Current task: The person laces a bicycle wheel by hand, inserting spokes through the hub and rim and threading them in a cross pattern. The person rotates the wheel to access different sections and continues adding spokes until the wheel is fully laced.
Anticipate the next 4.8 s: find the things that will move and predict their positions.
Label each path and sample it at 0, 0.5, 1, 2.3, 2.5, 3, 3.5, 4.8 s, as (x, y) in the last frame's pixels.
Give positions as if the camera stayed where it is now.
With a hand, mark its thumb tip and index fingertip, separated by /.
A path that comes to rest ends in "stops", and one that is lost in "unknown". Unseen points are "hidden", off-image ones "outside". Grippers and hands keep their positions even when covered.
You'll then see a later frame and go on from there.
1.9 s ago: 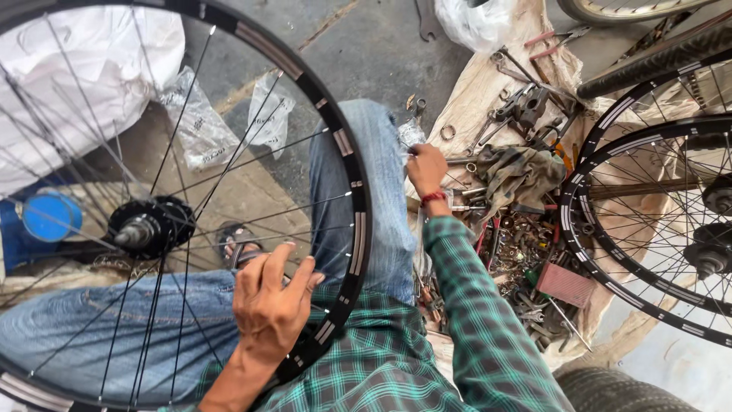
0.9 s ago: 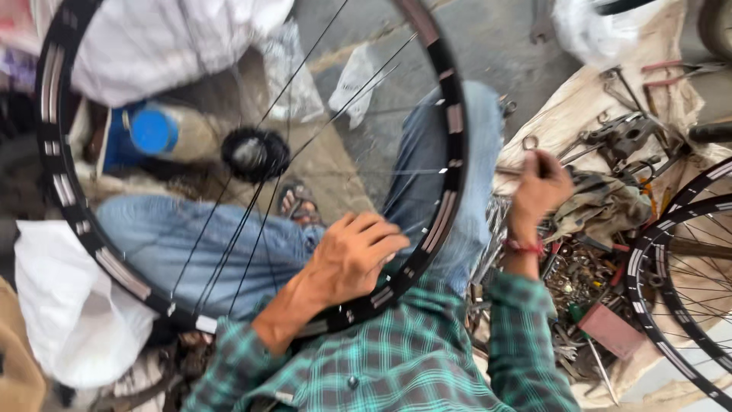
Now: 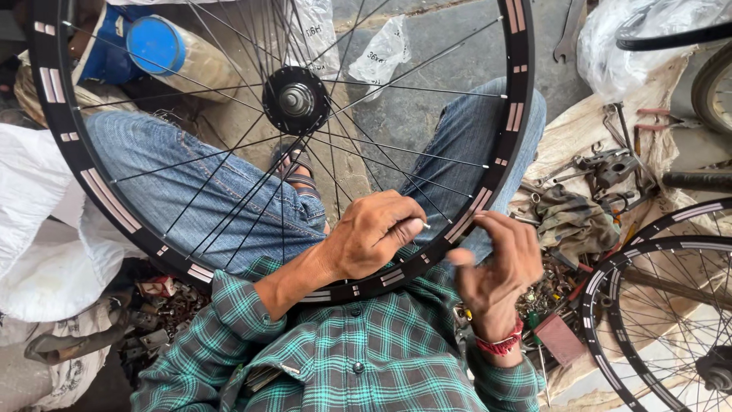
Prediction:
black bicycle wheel, partly laced: (295, 101) (293, 101) (295, 99) (292, 96) (288, 106) (308, 111) (306, 115) (294, 109)
thin loose spoke: (469, 267) (508, 255) (509, 254) (491, 258) (504, 291) (469, 310) (465, 305) (461, 295)
small silver spoke nipple: (426, 225) (422, 219) (424, 218) (444, 224) (479, 239) (449, 273) hidden hidden
left hand: (420, 225)/(419, 220) (418, 214)/(414, 216) (419, 213)/(415, 216) (420, 226)/(430, 210) (404, 244)/(411, 231) (408, 240)/(397, 236) (409, 245)/(398, 236) (414, 249)/(421, 237)
right hand: (453, 235)/(474, 223) (458, 233)/(477, 236) (452, 232)/(474, 234) (479, 245)/(492, 232) (492, 269)/(495, 255) (454, 286)/(456, 277) (452, 279)/(451, 268) (446, 277)/(444, 264)

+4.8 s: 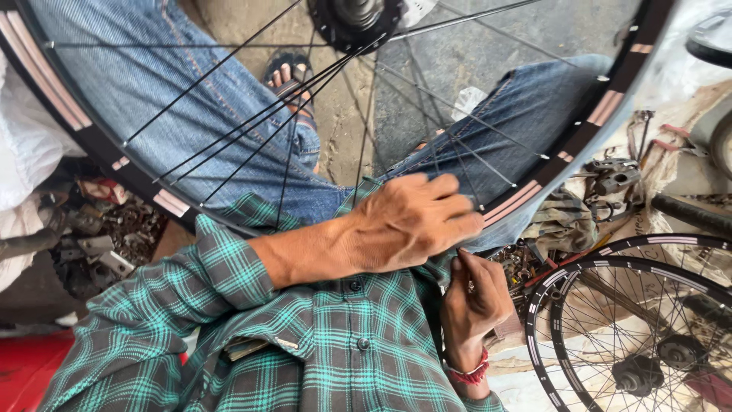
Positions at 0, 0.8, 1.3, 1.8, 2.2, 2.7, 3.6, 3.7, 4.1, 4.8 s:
black bicycle wheel, partly laced: (356, 14) outside outside outside outside outside outside stops
left hand: (450, 233)/(464, 223) (455, 229)/(484, 206) (449, 235)/(489, 213) (451, 233)/(489, 217) (453, 232)/(489, 216) (450, 232)/(491, 219) (456, 224)/(489, 211) stops

